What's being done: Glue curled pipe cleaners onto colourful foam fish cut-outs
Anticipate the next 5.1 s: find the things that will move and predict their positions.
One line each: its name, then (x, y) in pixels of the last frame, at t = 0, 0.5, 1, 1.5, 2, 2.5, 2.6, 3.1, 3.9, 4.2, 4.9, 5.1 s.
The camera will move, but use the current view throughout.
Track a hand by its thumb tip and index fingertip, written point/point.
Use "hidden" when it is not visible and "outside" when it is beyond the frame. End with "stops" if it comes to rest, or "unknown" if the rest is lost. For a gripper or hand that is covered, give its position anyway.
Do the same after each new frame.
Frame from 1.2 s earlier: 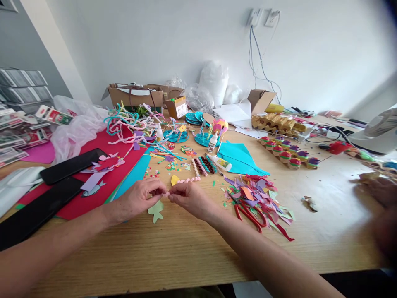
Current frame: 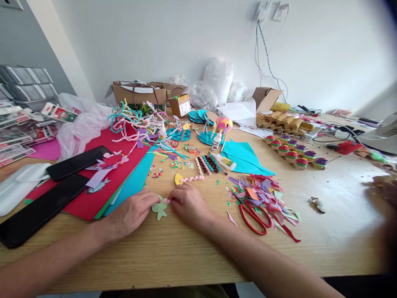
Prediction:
left hand: (151, 202)/(161, 205) (158, 199)/(163, 196) (161, 197)/(165, 202) (162, 198)/(166, 201) (152, 201)/(163, 202) (148, 205)/(165, 202) (149, 206)/(166, 202) (152, 206)/(165, 205) (151, 206)/(166, 206) (147, 203)/(164, 202) (149, 204)/(164, 207) (148, 204)/(166, 203)
right hand: (169, 199)/(167, 202) (166, 196)/(165, 200) (170, 197)/(167, 201) (171, 196)/(168, 200) (170, 197)/(167, 202) (168, 199)/(166, 203) (168, 200)/(166, 203) (168, 201)/(166, 203) (168, 200)/(163, 203) (168, 201)/(164, 204) (164, 207)/(168, 208) (164, 206)/(168, 208)

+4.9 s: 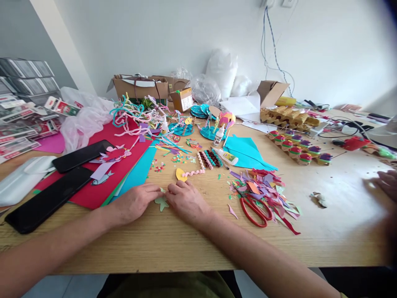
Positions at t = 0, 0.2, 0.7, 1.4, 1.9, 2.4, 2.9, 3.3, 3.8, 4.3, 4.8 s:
curled pink pipe cleaner: hidden hidden hidden (175, 189) (179, 189) (176, 189) (175, 195) (167, 195) hidden hidden hidden
right hand: (167, 199)/(170, 200) (167, 198)/(170, 200) (169, 194)/(169, 198) (183, 181)/(178, 183) (194, 183)/(187, 179) (191, 184)/(186, 186) (190, 193)/(187, 197) (177, 197)/(171, 200) (172, 202)/(167, 201) (168, 204)/(169, 204) (167, 203)/(169, 203)

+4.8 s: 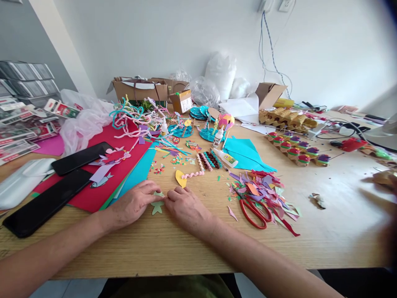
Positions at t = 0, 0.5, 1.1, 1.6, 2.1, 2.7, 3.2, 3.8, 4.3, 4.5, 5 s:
curled pink pipe cleaner: (194, 175) (194, 175) (194, 175) (194, 175) (193, 174) hidden hidden hidden hidden hidden (184, 175)
left hand: (150, 196)/(167, 200) (146, 192)/(163, 198) (149, 195)/(164, 198) (152, 182)/(160, 177) (166, 181)/(181, 180) (173, 175)/(186, 178) (174, 177)/(186, 180) (172, 175)/(185, 178) (171, 176)/(185, 179) (170, 175)/(183, 179) (172, 172)/(184, 177)
right hand: (167, 206)/(169, 205) (165, 204)/(167, 204) (167, 205)/(168, 205) (169, 203)/(166, 203) (203, 179)/(195, 181) (192, 180)/(185, 179) (190, 183)/(187, 182) (190, 182)/(187, 182) (188, 182)/(186, 182) (188, 182)/(186, 181) (190, 179)/(185, 178)

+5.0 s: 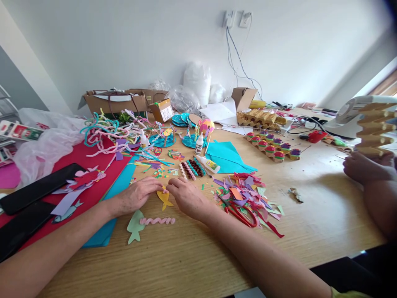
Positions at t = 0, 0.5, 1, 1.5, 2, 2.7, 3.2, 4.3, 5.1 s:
curled pink pipe cleaner: (164, 190) (165, 186) (168, 187) (169, 185) stops
left hand: (150, 190)/(165, 192) (151, 186)/(159, 185) (154, 192)/(162, 186) (146, 190)/(157, 189) (144, 192)/(149, 194) (126, 174)/(139, 172) (140, 193)/(146, 185) (140, 199)/(145, 191) (135, 181)/(142, 176)
right hand: (171, 194)/(167, 193) (171, 195)/(166, 193) (170, 195)/(167, 196) (170, 201)/(167, 203) (169, 208)/(170, 210) (173, 201)/(168, 206) (172, 203)/(172, 206) (169, 207)/(170, 207) (176, 190)/(168, 192)

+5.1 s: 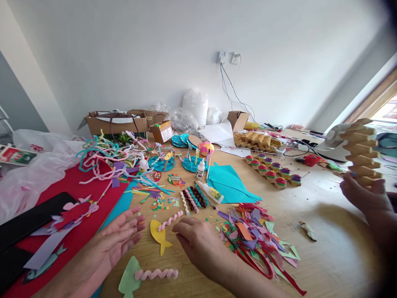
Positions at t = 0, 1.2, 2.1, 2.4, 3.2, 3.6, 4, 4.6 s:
left hand: (134, 225)/(141, 213) (139, 211)/(154, 203) (145, 192)/(157, 188) (148, 195)/(160, 190) (147, 197)/(162, 191) (157, 202)/(171, 199) (161, 204)/(174, 202) (158, 206)/(172, 205)
right hand: (179, 231)/(169, 233) (184, 202)/(182, 208) (169, 186)/(166, 187) (170, 187)/(166, 187) (172, 191)/(165, 191) (177, 198)/(175, 197) (177, 194)/(175, 194) (183, 191)/(182, 194)

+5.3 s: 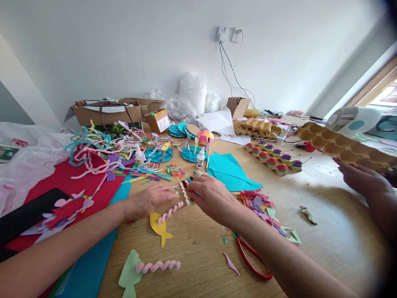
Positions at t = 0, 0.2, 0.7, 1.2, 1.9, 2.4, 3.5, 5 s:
left hand: (164, 203)/(178, 199) (159, 197)/(174, 195) (152, 193)/(169, 190) (154, 189)/(170, 185) (147, 191)/(162, 188) (147, 199)/(163, 197) (131, 205)/(149, 201) (146, 201)/(160, 196)
right hand: (189, 191)/(190, 198) (194, 197)/(194, 204) (196, 204)/(195, 211) (197, 204)/(195, 211) (198, 206)/(197, 213) (199, 207)/(197, 215) stops

